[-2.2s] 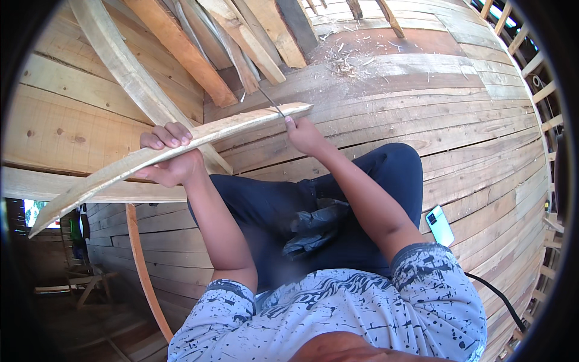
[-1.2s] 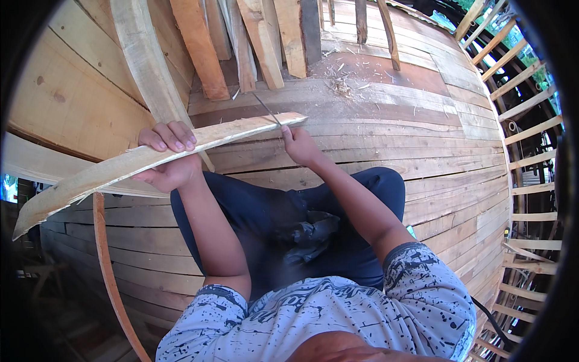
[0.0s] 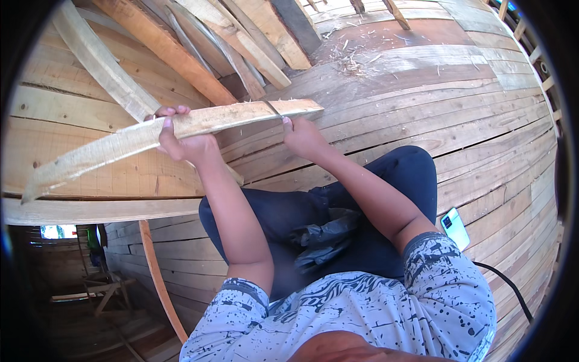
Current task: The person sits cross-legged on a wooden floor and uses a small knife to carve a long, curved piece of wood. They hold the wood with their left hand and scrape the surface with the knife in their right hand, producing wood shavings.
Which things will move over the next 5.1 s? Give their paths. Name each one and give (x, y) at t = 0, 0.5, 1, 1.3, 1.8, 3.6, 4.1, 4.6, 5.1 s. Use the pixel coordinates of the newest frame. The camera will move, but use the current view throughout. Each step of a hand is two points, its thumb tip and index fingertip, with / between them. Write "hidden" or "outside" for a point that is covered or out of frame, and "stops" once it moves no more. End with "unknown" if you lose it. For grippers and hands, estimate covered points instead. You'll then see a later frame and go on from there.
long curved pale wood piece: (167, 129) (193, 55) (197, 58) (199, 62) (192, 74) (140, 107) (155, 120) (152, 116) (154, 112)
small metal knife: (279, 114) (310, 99) (310, 99) (319, 103) (304, 100) (266, 98) (265, 103) (264, 103) (280, 102)
left hand: (169, 119)/(154, 114) (191, 45)/(180, 40) (178, 44)/(165, 44) (175, 49)/(163, 49) (170, 62)/(160, 63) unknown
right hand: (293, 118)/(298, 130) (311, 105)/(310, 118) (309, 103)/(309, 115) (314, 106)/(314, 117) (304, 103)/(305, 114) (270, 116)/(279, 99) (270, 119)/(275, 104) (269, 119)/(273, 105) (289, 105)/(295, 114)

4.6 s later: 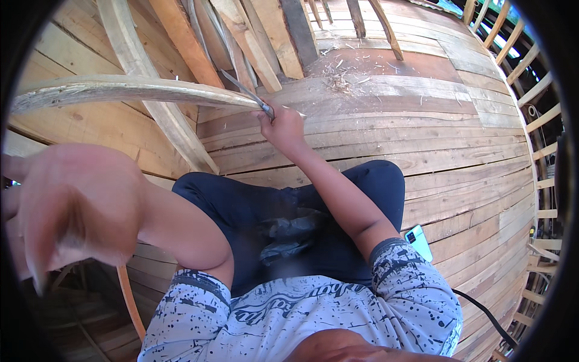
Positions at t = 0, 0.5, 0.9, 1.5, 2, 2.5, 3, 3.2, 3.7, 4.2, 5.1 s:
long curved pale wood piece: (152, 89) (165, 77) (201, 54) (218, 46) (216, 47) (206, 57) (202, 66) (200, 70) (196, 64) (209, 70) (199, 81)
small metal knife: (256, 100) (270, 101) (277, 88) (280, 85) (296, 95) (295, 99) (296, 101) (296, 101) (294, 90) (281, 94) (281, 97)
right hand: (257, 115)/(263, 103) (278, 105)/(280, 116) (283, 97)/(283, 113) (290, 92)/(288, 108) (298, 96)/(296, 110) (300, 102)/(299, 110) (301, 107)/(298, 107) (301, 107)/(299, 106) (302, 100)/(303, 106) (289, 102)/(292, 114) (286, 108)/(292, 115)

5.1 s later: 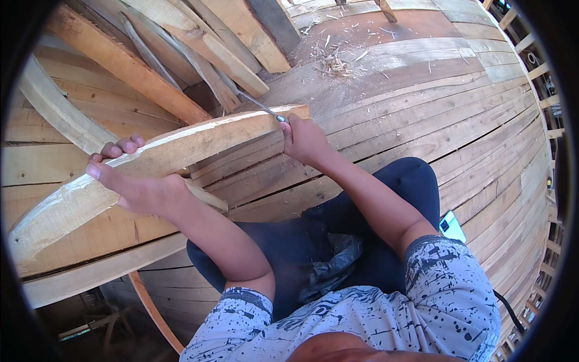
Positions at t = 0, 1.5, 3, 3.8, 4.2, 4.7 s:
long curved pale wood piece: (156, 157) (151, 161) (162, 156) (164, 146) (166, 155) (131, 132)
small metal knife: (271, 112) (271, 110) (311, 68) (297, 99) (291, 114) (288, 113)
left hand: (90, 163)/(105, 156) (95, 163)/(108, 159) (95, 166)/(105, 153) (95, 184)/(116, 142) (114, 157)/(139, 149) (135, 105)/(159, 100)
right hand: (281, 125)/(291, 131) (293, 121)/(295, 119) (310, 81)/(320, 101) (308, 108)/(313, 120) (297, 120)/(304, 139) (299, 119)/(305, 137)

